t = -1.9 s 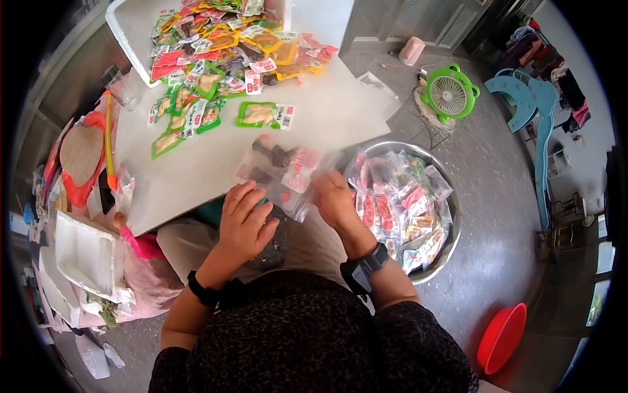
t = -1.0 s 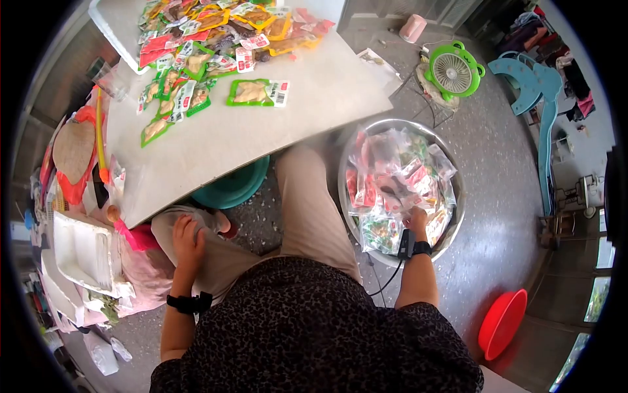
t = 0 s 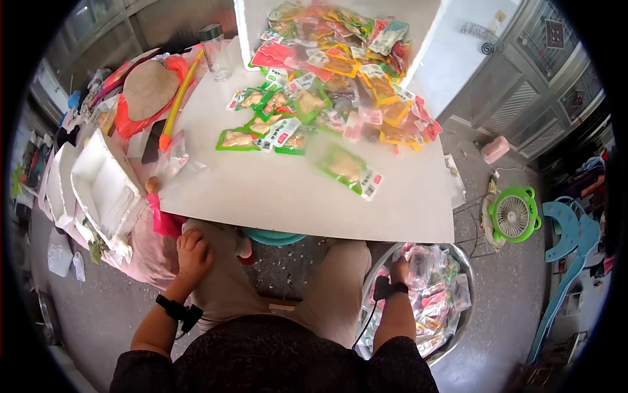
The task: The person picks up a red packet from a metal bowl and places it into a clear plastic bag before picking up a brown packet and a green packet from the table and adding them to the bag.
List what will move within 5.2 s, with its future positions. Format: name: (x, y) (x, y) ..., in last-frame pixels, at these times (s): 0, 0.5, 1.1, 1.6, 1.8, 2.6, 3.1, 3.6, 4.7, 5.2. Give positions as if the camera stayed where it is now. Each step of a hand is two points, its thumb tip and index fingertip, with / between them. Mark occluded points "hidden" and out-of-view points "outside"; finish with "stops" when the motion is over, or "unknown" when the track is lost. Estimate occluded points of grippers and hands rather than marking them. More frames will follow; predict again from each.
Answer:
clear plastic zip bag: hidden hidden (97, 193) (96, 194) (122, 192) (239, 189) (247, 189) (267, 199) (269, 203) (256, 195)
light green snack packet: (348, 169) (348, 169) (348, 169) (348, 169) (348, 169) (348, 169) (347, 172) (331, 209) (272, 215) (244, 203)
left hand: (209, 253)/(206, 244) (207, 254)/(203, 247) (105, 208)/(102, 200) (102, 207)/(103, 208) (132, 217)/(130, 222) (250, 218)/(252, 208) (257, 219)/(258, 211) (273, 215)/(270, 208) (292, 226)/(293, 216) (294, 222)/(297, 214)
right hand: (392, 259)/(399, 260) (423, 286)/(421, 287) (390, 247)/(392, 240) (331, 256)/(330, 251) (277, 248)/(277, 241) (323, 192)/(330, 185) (371, 180)/(375, 182) (364, 216)/(363, 209) (312, 220)/(311, 221) (299, 220)/(298, 222)

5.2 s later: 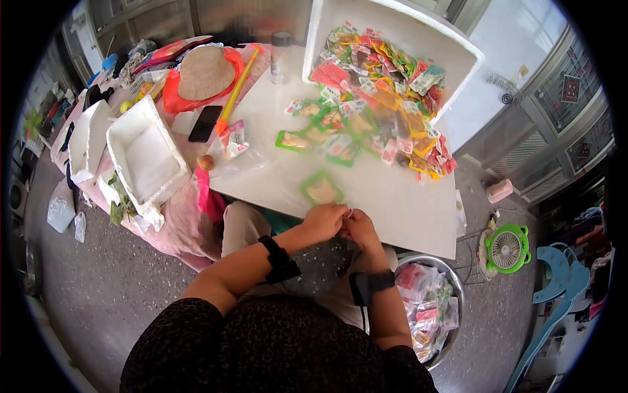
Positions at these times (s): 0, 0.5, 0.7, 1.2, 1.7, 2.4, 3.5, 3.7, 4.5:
light green snack packet: (323, 192) (330, 185) (330, 185) (330, 185) (330, 185) (329, 186) (314, 179) (316, 180) (321, 187)
light green snack packet: (297, 142) (297, 142) (306, 143) (292, 140) (354, 223) (373, 227) (323, 195) (313, 193) (312, 197)
left hand: (341, 217)/(343, 212) (324, 183)/(328, 171) (291, 149)/(297, 141) (270, 144)/(276, 136) (332, 222)/(342, 212) (340, 218)/(336, 216) (339, 224)/(337, 222) (338, 225)/(338, 222) (336, 151)/(338, 140)
right hand: (342, 218)/(341, 219) (360, 212)/(361, 208) (366, 217)/(367, 212) (370, 217)/(368, 213) (370, 231)/(363, 217) (382, 241)/(389, 232) (346, 214)/(344, 210) (340, 210)/(336, 206) (367, 216)/(369, 210)

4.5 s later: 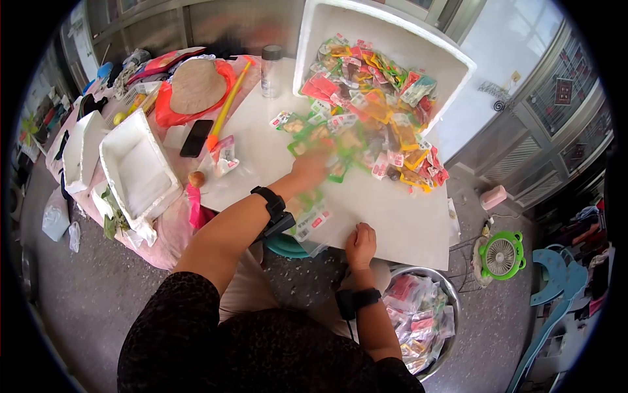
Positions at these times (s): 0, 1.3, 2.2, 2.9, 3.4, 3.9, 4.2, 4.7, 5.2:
clear plastic zip bag: (310, 214) (310, 214) (310, 214) (304, 211) (306, 215) (302, 218) (303, 218) (301, 222) (339, 250)
light green snack packet: (312, 206) (312, 206) (312, 206) (309, 201) (307, 203) (304, 205) (300, 204) (299, 210) (337, 243)
light green snack packet: (305, 216) (305, 216) (305, 216) (297, 213) (296, 214) (291, 217) (288, 214) (285, 218) (337, 249)
light green snack packet: (312, 149) (351, 228) (340, 287) (357, 265) (346, 244) (330, 238) (314, 224) (311, 218) (345, 251)
left hand: (326, 167)/(327, 157) (348, 257)/(352, 250) (332, 286)/(344, 271) (316, 241)/(316, 237) (317, 236)/(319, 229) (321, 247)/(323, 240) (321, 251)/(321, 246) (312, 258)/(319, 247) (307, 244)/(318, 235)
right hand: (358, 232)/(359, 226) (362, 236)/(358, 229) (367, 283)/(362, 268) (373, 269)/(372, 262) (361, 250)/(359, 244) (338, 238)/(334, 235) (331, 240)/(329, 238) (326, 236)/(325, 233) (350, 265)/(372, 244)

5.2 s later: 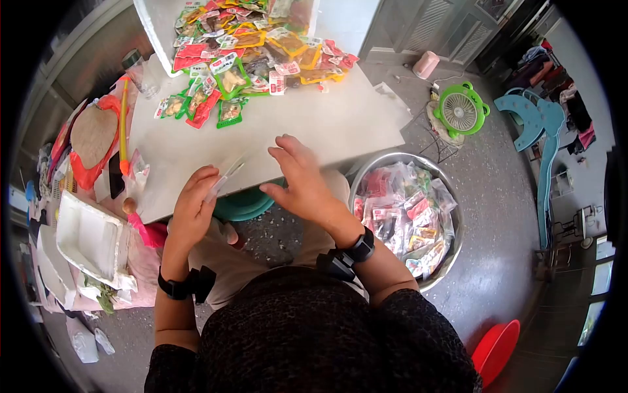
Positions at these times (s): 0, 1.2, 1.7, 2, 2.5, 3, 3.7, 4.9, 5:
clear plastic zip bag: (228, 177) (385, 199) (399, 186) (393, 185) (373, 202) stops
light green snack packet: (230, 173) (383, 199) hidden hidden hidden hidden hidden hidden hidden
light green snack packet: (226, 178) (383, 199) hidden hidden hidden hidden hidden hidden hidden
light green snack packet: (230, 175) (385, 199) hidden hidden hidden hidden hidden hidden hidden
clear plastic zip bag: hidden hidden hidden hidden hidden (84, 242) (94, 232) (189, 164) (189, 164)
left hand: (215, 193)/(219, 178) (226, 237)/(227, 232) (231, 236)/(230, 230) (229, 239)/(229, 233) (197, 233)/(197, 227) (98, 249)/(91, 243) (105, 242)/(103, 246) (217, 175)/(216, 173) (216, 175)/(215, 173)
right hand: (268, 187)/(273, 152) (405, 209)/(405, 210) (417, 189)/(417, 186) (404, 205)/(403, 204) (364, 198)/(363, 192) (312, 195)/(312, 184) (301, 194)/(301, 184) (241, 114)/(247, 108) (233, 110)/(242, 105)

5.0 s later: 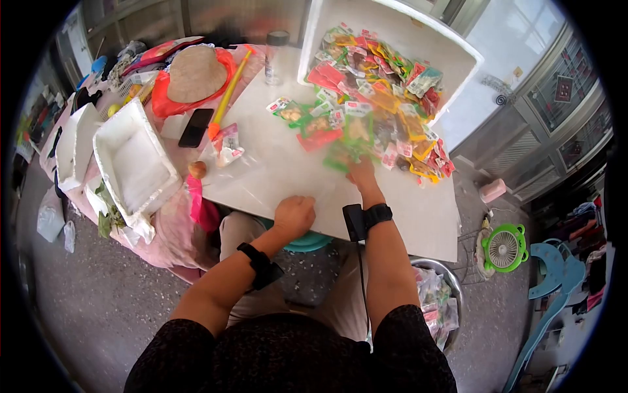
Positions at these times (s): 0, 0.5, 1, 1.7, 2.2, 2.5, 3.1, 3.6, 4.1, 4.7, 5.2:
clear plastic zip bag: (294, 183) (287, 184) (281, 187) (284, 190) (287, 188) (312, 194) (326, 197) (323, 186) (329, 191) stops
small dark green snack packet: (342, 155) (343, 190) (341, 198) (356, 227) (352, 222) (345, 217) (336, 206) (326, 186) stops
small dark green snack packet: (319, 125) (319, 125) (319, 125) (319, 125) (319, 125) (319, 125) (319, 125) (319, 125) (319, 125) (326, 125) (358, 230)
left hand: (310, 207)/(310, 206) (309, 209)/(310, 206) (311, 209)/(310, 207) (325, 220)/(321, 208) (322, 210)/(321, 208) (325, 212)/(326, 209) (329, 219)/(331, 213) (336, 217)/(339, 209) (339, 135)/(327, 134) (321, 132)/(322, 128) (341, 236)/(347, 229)
right hand: (349, 159)/(356, 158) (358, 202)/(361, 197) (357, 189)/(356, 186) (374, 226)/(374, 220) (367, 221)/(365, 214) (355, 217)/(356, 212) (349, 219)/(347, 218) (340, 211)/(339, 209) (365, 216)/(367, 209) (366, 214)/(369, 209) (373, 240)/(367, 228)

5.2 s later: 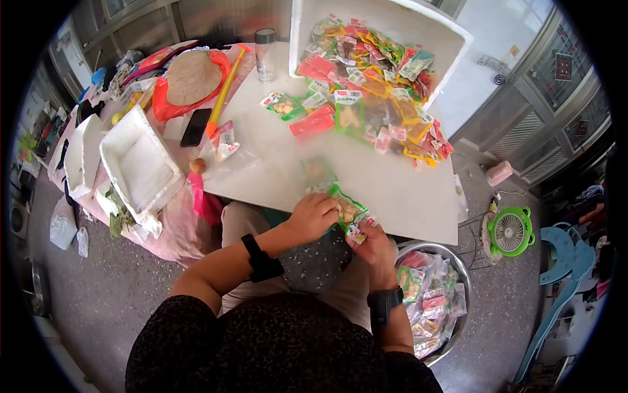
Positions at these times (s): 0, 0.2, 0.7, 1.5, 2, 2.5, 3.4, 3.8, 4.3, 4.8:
clear plastic zip bag: (318, 177) (318, 178) (319, 185) (322, 191) (317, 190) (309, 196) (294, 189) (307, 190) (342, 243) (370, 250)
small dark green snack packet: (318, 174) (319, 175) (319, 181) (307, 182) (306, 183) (303, 190) (292, 186) (299, 197) (338, 249) (365, 254)
small dark green snack packet: (350, 214) (360, 216) (354, 218) (339, 198) (323, 196) (310, 199) (288, 190) (302, 209) (342, 254) (368, 258)
left hand: (331, 220)/(335, 212) (320, 212)/(322, 199) (321, 211)/(322, 209) (320, 222)/(322, 218) (320, 228)/(321, 221) (314, 234)/(317, 228) (303, 230)/(314, 216) (292, 165)/(302, 159) (329, 236)/(342, 225) (340, 244)/(344, 240)
right hand: (362, 223)/(357, 211) (370, 231)/(371, 217) (362, 229)/(361, 216) (350, 209)/(350, 200) (340, 207)/(337, 197) (327, 210)/(325, 210) (344, 222)/(342, 216) (380, 207)/(390, 193) (378, 248)/(382, 242) (412, 259)/(414, 258)

